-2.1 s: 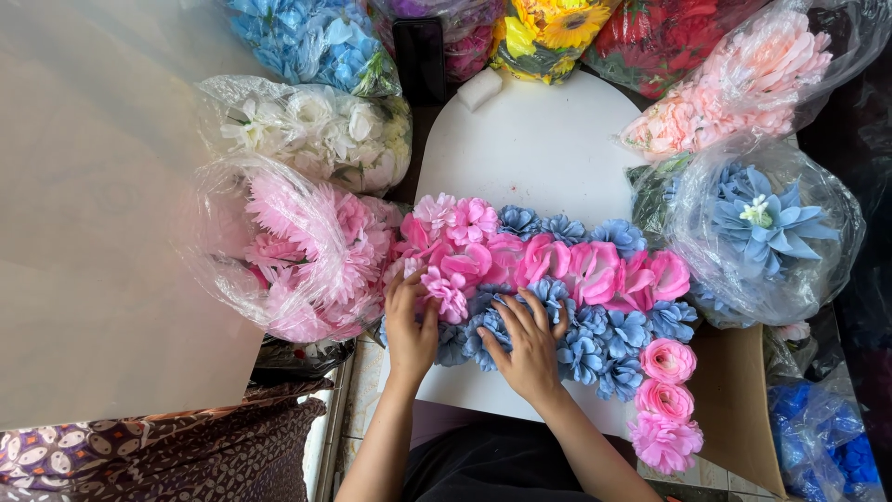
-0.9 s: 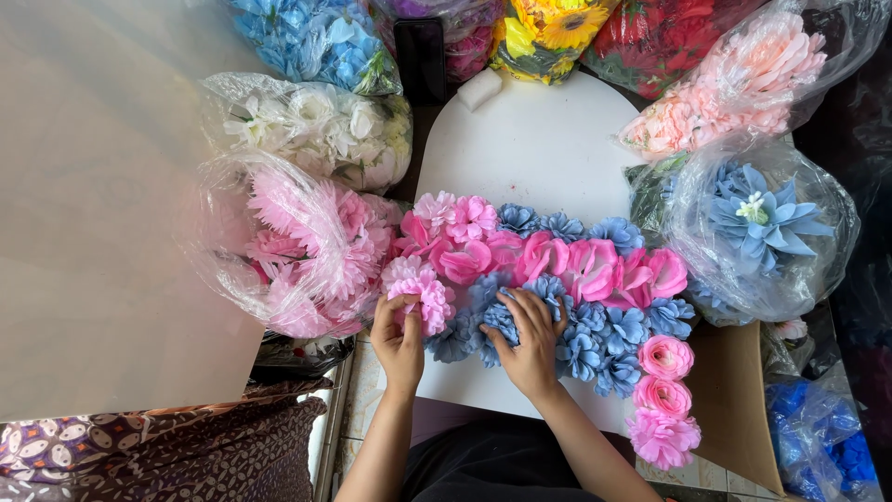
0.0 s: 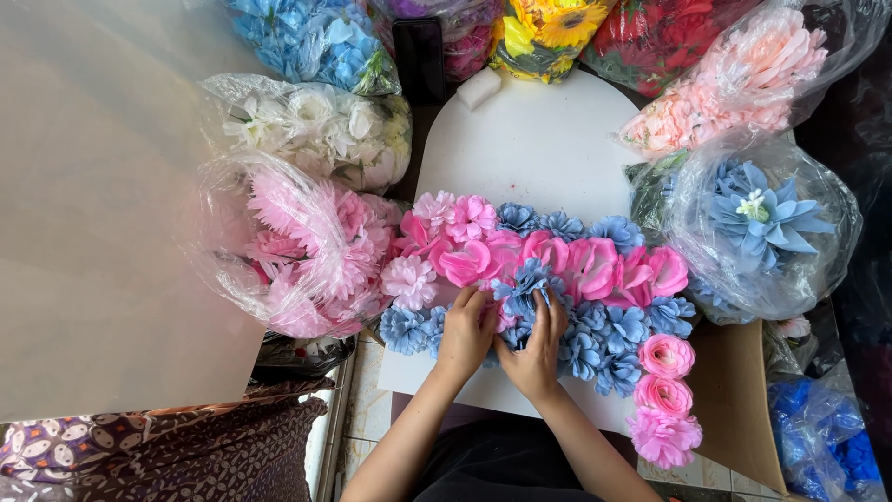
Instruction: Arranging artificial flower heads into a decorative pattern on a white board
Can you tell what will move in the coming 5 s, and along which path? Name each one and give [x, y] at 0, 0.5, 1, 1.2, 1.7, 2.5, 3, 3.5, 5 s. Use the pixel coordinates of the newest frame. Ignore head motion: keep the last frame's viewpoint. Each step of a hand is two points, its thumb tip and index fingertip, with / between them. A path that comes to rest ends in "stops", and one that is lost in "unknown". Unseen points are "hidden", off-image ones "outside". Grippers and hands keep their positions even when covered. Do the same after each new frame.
pink ruffled carnation head: [500, 312] [488, 299] stops
dusty blue flower head: [517, 329] [480, 331] [452, 294] [452, 296] [452, 296] [447, 302] stops
pink ruffled carnation head: [471, 218] [471, 218] [471, 218] [471, 218] [471, 218] [471, 218] [469, 217] [483, 201] [506, 224]
dusty blue flower head: [516, 218] [516, 218] [516, 218] [516, 218] [516, 218] [516, 218] [515, 222] [516, 226] [461, 196]
left hand: [492, 310]/[497, 302] [496, 333]/[506, 313] [449, 310]/[446, 291] [448, 310]/[447, 295] [455, 314]/[451, 303] [470, 237]/[465, 215] [457, 229]/[456, 224] [470, 206]/[470, 203] [460, 218]/[460, 203]
right hand: [490, 325]/[533, 290] [487, 344]/[487, 329] [472, 332]/[477, 310] [472, 330]/[477, 309] [472, 330]/[477, 309] [512, 232]/[517, 221] [517, 240]/[522, 234] [522, 240]/[526, 235] [507, 235]/[509, 231]

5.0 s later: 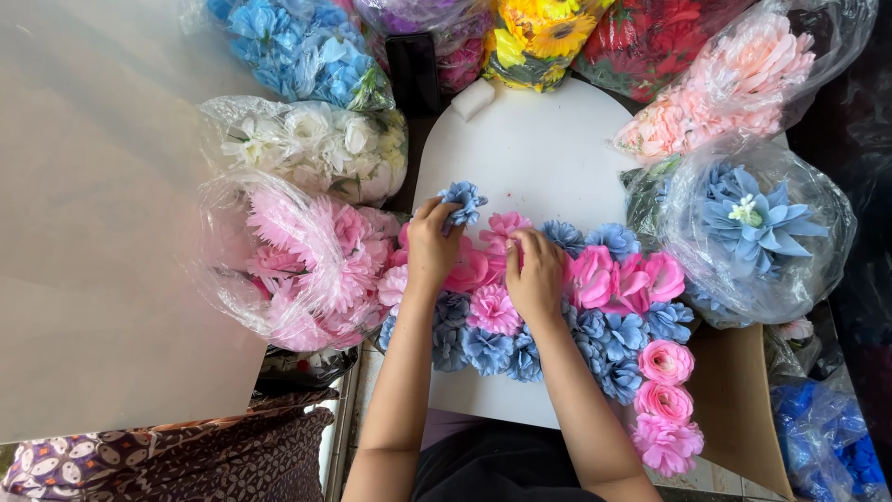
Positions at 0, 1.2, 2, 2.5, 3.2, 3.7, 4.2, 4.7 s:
dusty blue flower head: [461, 204] [471, 228] stops
hot pink broad-petal flower head: [467, 268] [467, 268] [445, 264] [379, 304] [407, 343] [397, 359] [402, 347] [404, 327]
left hand: [461, 226]/[461, 210] [460, 255]/[452, 234] [437, 251]/[439, 248] [384, 301]/[373, 305] [418, 336]/[417, 326] [413, 352]/[406, 337] [418, 335]/[413, 340] [421, 313]/[418, 325]
right hand: [508, 242]/[511, 237] [515, 268]/[516, 256] [497, 284]/[502, 263] [488, 289]/[487, 273] [461, 302]/[462, 292] [439, 358]/[436, 334] [449, 316]/[452, 291] [473, 298]/[464, 296]

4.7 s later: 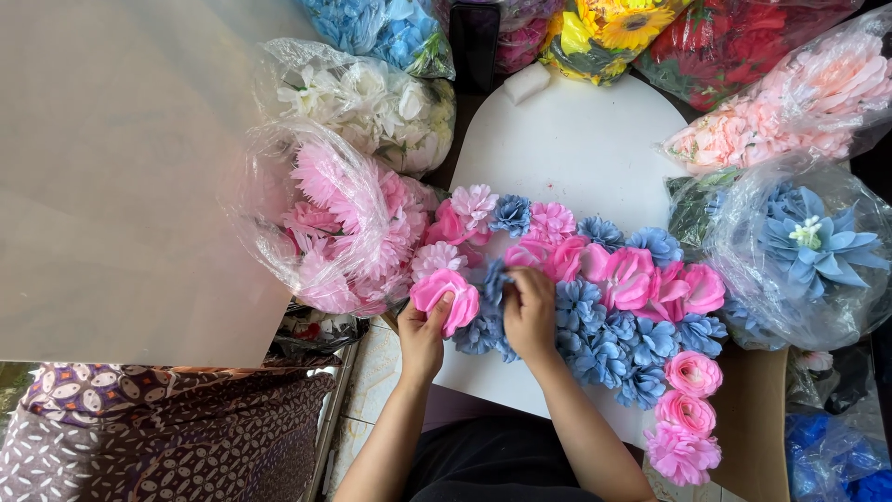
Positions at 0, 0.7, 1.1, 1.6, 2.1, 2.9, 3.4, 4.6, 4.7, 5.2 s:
dusty blue flower head: [496, 284] [501, 243] [486, 239] [486, 237] [495, 239] stops
hot pink broad-petal flower head: [445, 300] [476, 289] [476, 288] [477, 288] [495, 290] [469, 285] stops
hot pink broad-petal flower head: [566, 258] [566, 258] [566, 258] [566, 258] [574, 253] [587, 269] [525, 291] [519, 286] [520, 285] [512, 283]
dusty blue flower head: [577, 303] [577, 303] [577, 303] [577, 303] [577, 303] [577, 303] [577, 303] [592, 278] [583, 271] [568, 263]
left hand: [455, 290]/[450, 301] [471, 301]/[464, 305] [470, 297]/[464, 300] [472, 295]/[465, 301] [510, 285]/[514, 271] [552, 292]/[552, 248] [521, 285]/[524, 276] [532, 301]/[521, 285] [531, 300]/[521, 285] [527, 295]/[515, 285]
right hand: [506, 282]/[497, 279] [514, 237]/[520, 244] [487, 239]/[495, 236] [496, 237]/[497, 236] [559, 275]/[566, 266] [595, 264]/[600, 258] [597, 292]/[589, 275] [601, 270]/[609, 265] [592, 263]/[599, 256] [588, 260]/[579, 252]

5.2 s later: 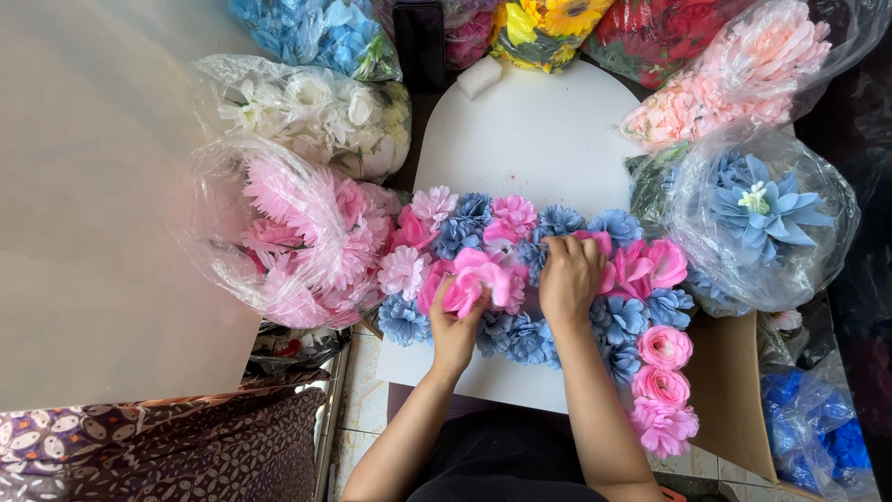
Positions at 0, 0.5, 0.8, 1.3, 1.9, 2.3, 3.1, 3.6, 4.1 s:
hot pink broad-petal flower head: [477, 280] [483, 286] [515, 293] [543, 296] [549, 298] hidden hidden [581, 298] [581, 298]
hot pink broad-petal flower head: [631, 269] [631, 269] [631, 269] [631, 269] [631, 269] [640, 261] [664, 269] [603, 301] [562, 261]
left hand: [494, 291]/[481, 282] [503, 302]/[485, 292] [518, 307]/[505, 301] [529, 308]/[528, 306] [539, 311]/[529, 306] [587, 304]/[591, 276] [581, 288]/[582, 259] [584, 311]/[597, 291] [563, 280]/[556, 262]
right hand: [554, 250]/[544, 243] [571, 270]/[573, 258] [538, 324]/[547, 302] [570, 303]/[573, 292] [634, 302]/[634, 278] [627, 309]/[613, 269] [666, 300]/[657, 271] [654, 321]/[632, 298] [628, 302]/[635, 299]

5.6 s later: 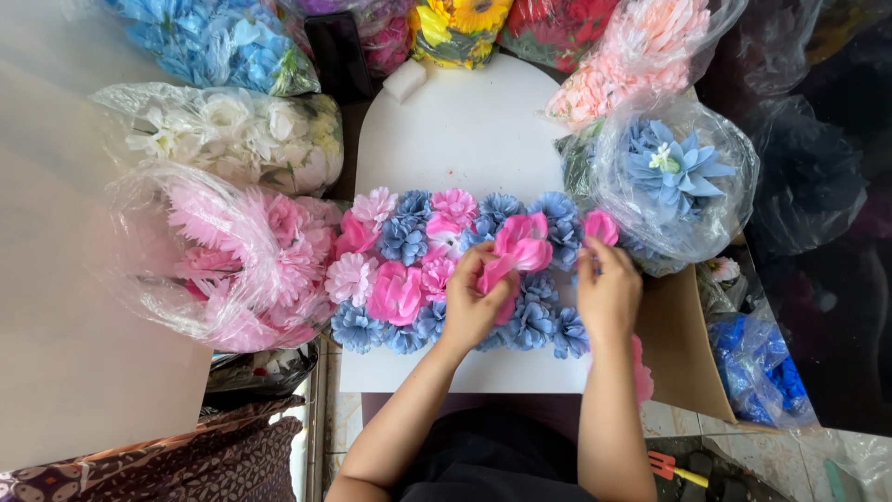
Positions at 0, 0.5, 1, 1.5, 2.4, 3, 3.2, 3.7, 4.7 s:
hot pink broad-petal flower head: [513, 261] [584, 282] [570, 284] stops
left hand: [516, 277]/[504, 271] [579, 304]/[571, 299] [580, 299]/[566, 294] [508, 285]/[504, 275] [453, 330]/[448, 315] [449, 338]/[447, 322] [438, 342]/[440, 332] [433, 355]/[435, 346] [439, 264]/[447, 249]
right hand: [582, 253]/[585, 242] [664, 273]/[663, 262] [647, 289]/[654, 279] [616, 318]/[621, 293] [558, 316]/[558, 297] [535, 347]/[529, 325] [534, 346]/[532, 328] [533, 340]/[537, 335] [527, 339]/[529, 316]

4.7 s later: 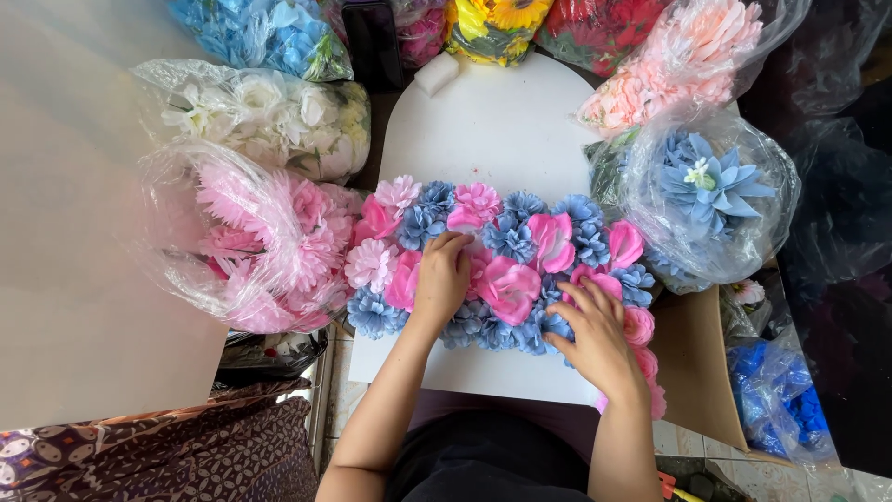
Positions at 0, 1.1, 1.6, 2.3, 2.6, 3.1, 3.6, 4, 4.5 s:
left hand: [464, 256]/[473, 242] [477, 250]/[479, 244] [485, 250]/[480, 252] [429, 245]/[433, 239] [429, 245]/[432, 241] [479, 263]/[489, 253] [392, 254]/[373, 223] [392, 238]/[395, 246] [365, 266]/[364, 256]
right hand: [545, 339]/[549, 317] [544, 335]/[548, 312] [543, 334]/[548, 311] [542, 334]/[546, 311] [541, 334]/[546, 311] [529, 341]/[540, 294] [532, 339]/[541, 297] [531, 340]/[542, 298] [530, 347]/[542, 286]

